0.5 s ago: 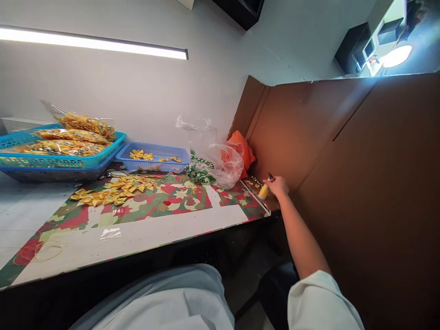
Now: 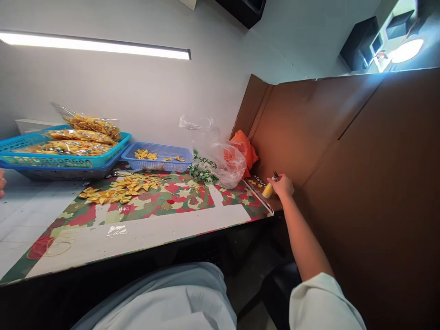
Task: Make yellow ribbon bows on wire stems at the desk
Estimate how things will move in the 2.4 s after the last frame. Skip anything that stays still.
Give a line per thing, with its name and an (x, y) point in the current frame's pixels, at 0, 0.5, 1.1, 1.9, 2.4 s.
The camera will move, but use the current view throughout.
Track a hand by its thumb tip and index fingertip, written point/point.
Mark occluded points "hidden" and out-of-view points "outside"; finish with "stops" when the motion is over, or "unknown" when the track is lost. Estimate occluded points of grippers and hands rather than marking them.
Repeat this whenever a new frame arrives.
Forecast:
thin strand of yellow thread: hidden hidden (23, 163) (93, 113) (115, 114)
right hand: (269, 178)/(277, 177) (228, 195)/(230, 196) (40, 196)/(56, 182) (155, 154)/(166, 165) (156, 173)/(164, 182)

